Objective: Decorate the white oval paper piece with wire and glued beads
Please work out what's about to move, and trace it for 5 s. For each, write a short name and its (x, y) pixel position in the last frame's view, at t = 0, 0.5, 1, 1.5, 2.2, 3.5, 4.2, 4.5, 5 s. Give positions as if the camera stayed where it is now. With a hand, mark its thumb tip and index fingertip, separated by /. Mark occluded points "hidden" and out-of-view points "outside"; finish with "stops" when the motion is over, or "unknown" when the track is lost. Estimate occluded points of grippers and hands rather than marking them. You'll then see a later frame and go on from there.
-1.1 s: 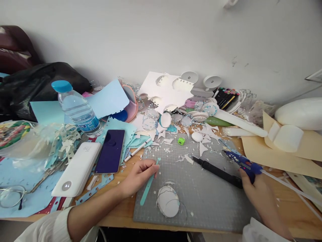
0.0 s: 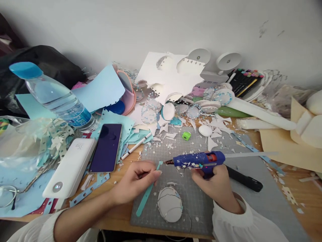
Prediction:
teal tweezers: (149, 190) (149, 190) (149, 191) (149, 190) (147, 188) (212, 156) (214, 171) (211, 173) (206, 171)
blue hot glue gun: (200, 161) (200, 161) (200, 162) (209, 156) (260, 165) (263, 165) stops
white oval paper piece with wire: (170, 204) (170, 204) (170, 204) (170, 204) (170, 204) (171, 202) (174, 190) (175, 191) (173, 193)
left hand: (160, 172)/(150, 188) (161, 171)/(151, 188) (162, 172)/(150, 189) (161, 170)/(152, 187) (155, 165)/(153, 181) (171, 227)/(173, 189) (166, 205)/(171, 177) (167, 209)/(171, 179) (167, 208)/(176, 181)
right hand: (194, 167)/(200, 176) (195, 169)/(202, 178) (196, 169)/(204, 178) (202, 160)/(206, 165) (257, 177)/(261, 176) (200, 156)/(203, 156) (200, 170)/(203, 171) (196, 174)/(199, 173) (195, 172)/(197, 172)

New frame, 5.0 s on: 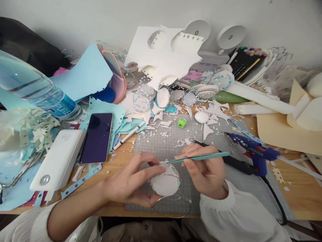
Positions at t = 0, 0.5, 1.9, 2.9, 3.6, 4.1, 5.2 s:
teal tweezers: (198, 158) (190, 149) (186, 148) (198, 149) (198, 144) (206, 141) (177, 152)
white oval paper piece with wire: (165, 180) (164, 182) (165, 183) (157, 172) (153, 161) (163, 175) (159, 184)
left hand: (159, 195)/(167, 170) (157, 196)/(167, 169) (161, 198)/(168, 170) (152, 184)/(158, 156) (150, 172)/(151, 146) (156, 188)/(167, 159) (153, 157)/(157, 157)
right hand: (187, 159)/(189, 159) (186, 150)/(185, 150) (180, 148)/(181, 150) (195, 134)/(193, 148) (188, 155)/(187, 159) (205, 128)/(194, 135) (188, 148)/(169, 129)

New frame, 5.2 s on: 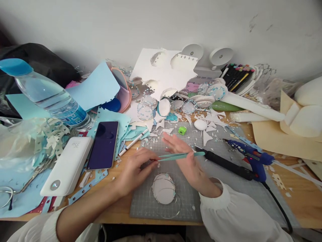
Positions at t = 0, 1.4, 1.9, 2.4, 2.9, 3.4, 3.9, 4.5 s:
teal tweezers: (180, 156) (176, 143) (181, 150) (176, 151) stops
left hand: (157, 162)/(161, 162) (135, 145)/(135, 137) (146, 151)/(151, 150) (140, 148)/(145, 147) (140, 148)/(146, 147) (140, 148)/(146, 148) (141, 148)/(147, 148) (155, 159)/(156, 162)
right hand: (190, 153)/(172, 136) (166, 141)/(166, 142) (176, 149)/(178, 150) (171, 150)/(171, 152) (170, 151)/(170, 153) (170, 154)/(170, 155) (173, 150)/(173, 152) (174, 151)/(177, 153)

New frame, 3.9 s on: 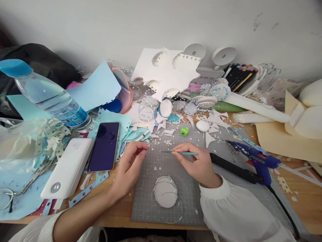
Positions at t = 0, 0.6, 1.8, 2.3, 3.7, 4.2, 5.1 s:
teal tweezers: (181, 153) (180, 155) (184, 172) (151, 182) (144, 181) (145, 185) (146, 184)
blue hot glue gun: (257, 157) (257, 157) (257, 157) (257, 157) (200, 149) (199, 153) (208, 147)
left hand: (143, 150)/(149, 150) (157, 162)/(158, 164) (157, 160)/(159, 168) (147, 156)/(149, 170) (153, 159)/(149, 176) (157, 163)/(151, 181) (157, 163)/(151, 180)
right hand: (175, 152)/(176, 154) (176, 153)/(179, 155) (175, 166)/(173, 172) (194, 185)/(183, 179) (191, 155)/(198, 164) (192, 159)/(197, 169) (200, 151)/(207, 160)

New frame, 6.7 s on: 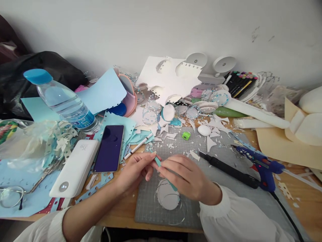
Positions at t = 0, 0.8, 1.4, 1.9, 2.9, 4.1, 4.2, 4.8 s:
teal tweezers: (165, 172) (193, 145) (192, 146) (193, 156) (191, 158) (191, 151) stops
white oval paper piece with wire: (168, 195) (168, 195) (170, 184) (165, 173) (165, 176) (167, 183) (167, 184) (167, 186)
tiny white bead: hidden hidden (174, 146) (170, 161) (170, 164) hidden hidden hidden
left hand: (157, 153)/(162, 165) (163, 179)/(169, 176) (167, 182)/(169, 177) (164, 168)/(161, 159) (163, 170)/(162, 166) (163, 176)/(171, 173) stops
right hand: (165, 173)/(158, 171) (195, 144)/(201, 144) (196, 145)/(201, 144) (194, 154)/(205, 153) (191, 156)/(203, 157) (194, 147)/(200, 147) (194, 145)/(200, 144) (192, 146)/(197, 142)

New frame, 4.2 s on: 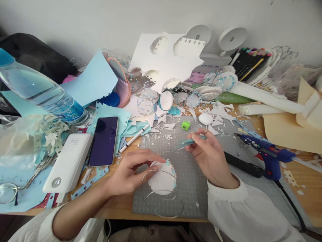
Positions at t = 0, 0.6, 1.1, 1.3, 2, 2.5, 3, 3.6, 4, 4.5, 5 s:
teal tweezers: (190, 142) (190, 140) (187, 146) (184, 145) (186, 142) (177, 140) (176, 138) (175, 139) (182, 145) (184, 157) (184, 152)
white oval paper piece with wire: (163, 177) (162, 181) (161, 167) (161, 168) (163, 182) stops
tiny white bead: hidden hidden hidden hidden hidden hidden hidden hidden (157, 147) (155, 153) (157, 155)
left hand: (158, 169)/(167, 164) (158, 170)/(168, 165) (156, 159)/(157, 150) (159, 158)/(160, 153) (147, 154)/(162, 150) (130, 140)/(136, 140) (133, 141)/(138, 143) (135, 141)/(140, 144) (147, 148)/(152, 147) (155, 155)/(157, 159) (154, 156)/(158, 161)
right hand: (193, 135)/(199, 134) (190, 136)/(196, 132) (182, 148)/(182, 138) (180, 147)/(179, 140) (178, 140)/(179, 142) (170, 138)/(171, 141) (172, 136)/(173, 139) (171, 137)/(172, 139) (180, 145)/(182, 145) (179, 157)/(182, 159) (181, 152)/(184, 153)

